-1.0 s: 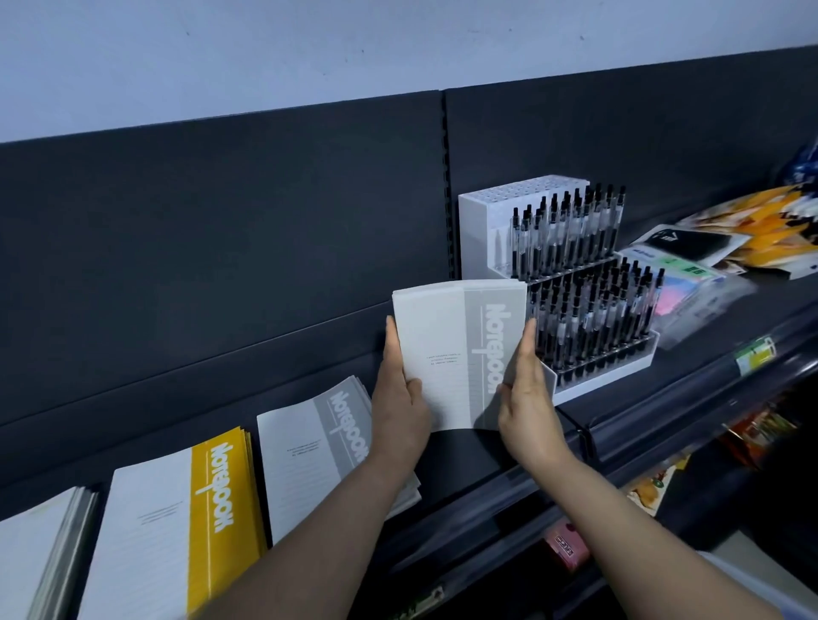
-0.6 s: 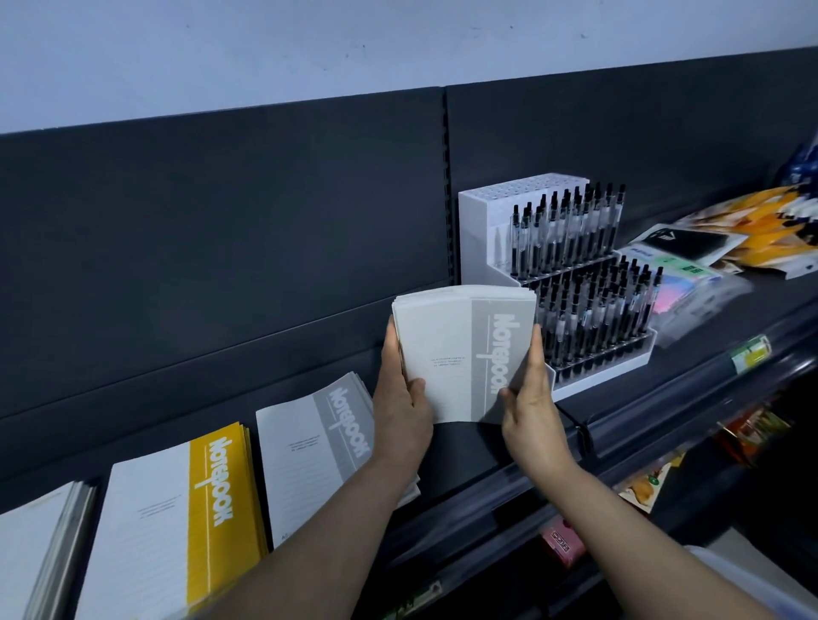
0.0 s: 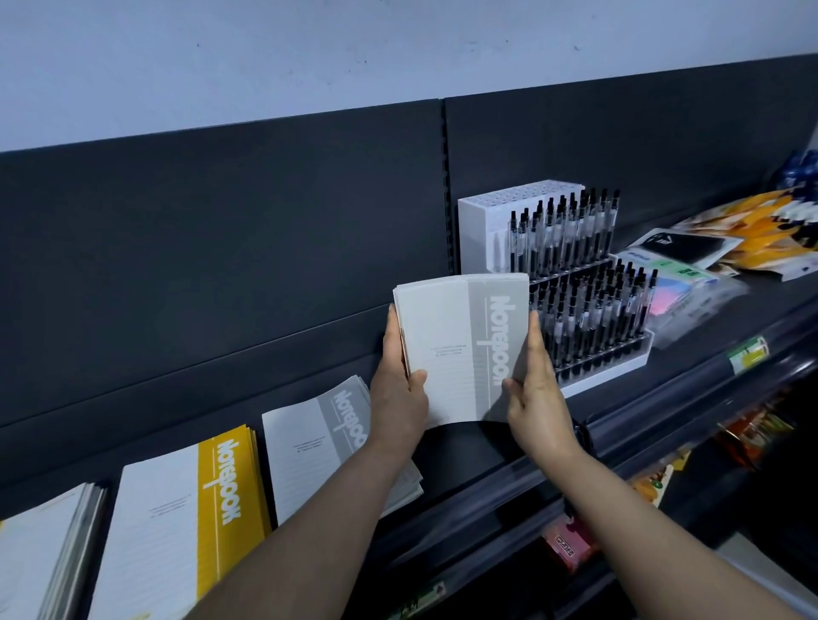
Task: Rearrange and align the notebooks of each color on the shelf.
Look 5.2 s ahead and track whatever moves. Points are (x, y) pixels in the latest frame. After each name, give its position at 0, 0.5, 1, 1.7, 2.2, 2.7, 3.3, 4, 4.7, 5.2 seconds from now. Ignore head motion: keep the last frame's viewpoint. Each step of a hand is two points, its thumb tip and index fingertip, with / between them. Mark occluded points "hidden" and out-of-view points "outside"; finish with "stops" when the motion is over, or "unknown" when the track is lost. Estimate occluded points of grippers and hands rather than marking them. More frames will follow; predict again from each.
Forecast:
gray and white notebook stack: (463, 349) (473, 387) (470, 410) (459, 412) (480, 402) (480, 402) (480, 402) (480, 402) hidden hidden
small bunch of gray and white notebooks: (326, 446) (326, 446) (326, 446) (326, 446) (326, 446) (336, 460) (369, 455) (366, 451) (481, 401) (469, 406)
left hand: (415, 378)/(396, 298) (426, 394)/(407, 353) (431, 412)/(411, 377) (375, 401)/(359, 363) (344, 409)/(329, 377) (302, 439)/(282, 421) (321, 450)/(307, 431) (349, 465)/(311, 431) (432, 407)/(416, 369) (420, 407)/(423, 400)
right hand: (507, 380)/(539, 309) (500, 363)/(501, 321) (508, 401)/(502, 379) (469, 405)/(460, 381) (445, 439)/(427, 409) (349, 429)/(357, 408) (405, 426)/(399, 412) (407, 427)/(397, 401) (531, 374)/(507, 361) (498, 401)/(490, 397)

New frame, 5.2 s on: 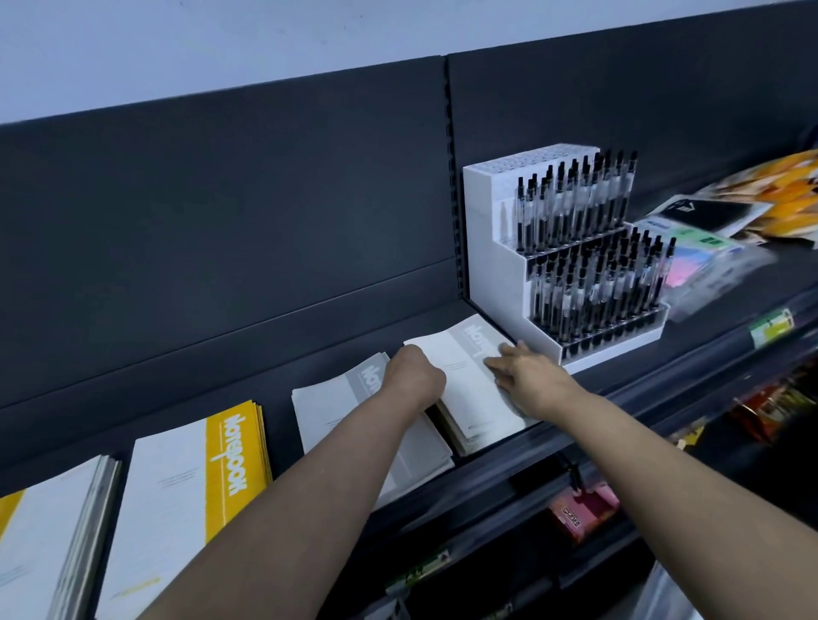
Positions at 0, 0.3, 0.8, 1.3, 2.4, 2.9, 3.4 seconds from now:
yellow and white notebook stack: (187, 492) (187, 492) (187, 492) (188, 505) (209, 497) stops
yellow and white notebook stack: (42, 539) (42, 539) (42, 539) (42, 539) outside outside outside
left hand: (422, 383)/(425, 376) (402, 372)/(402, 354) (148, 440)/(159, 412) (138, 527)/(151, 508) outside outside outside
right hand: (503, 376)/(495, 372) (456, 357)/(451, 351) (291, 421)/(279, 401) (235, 490)/(236, 481) outside/(44, 562) outside outside

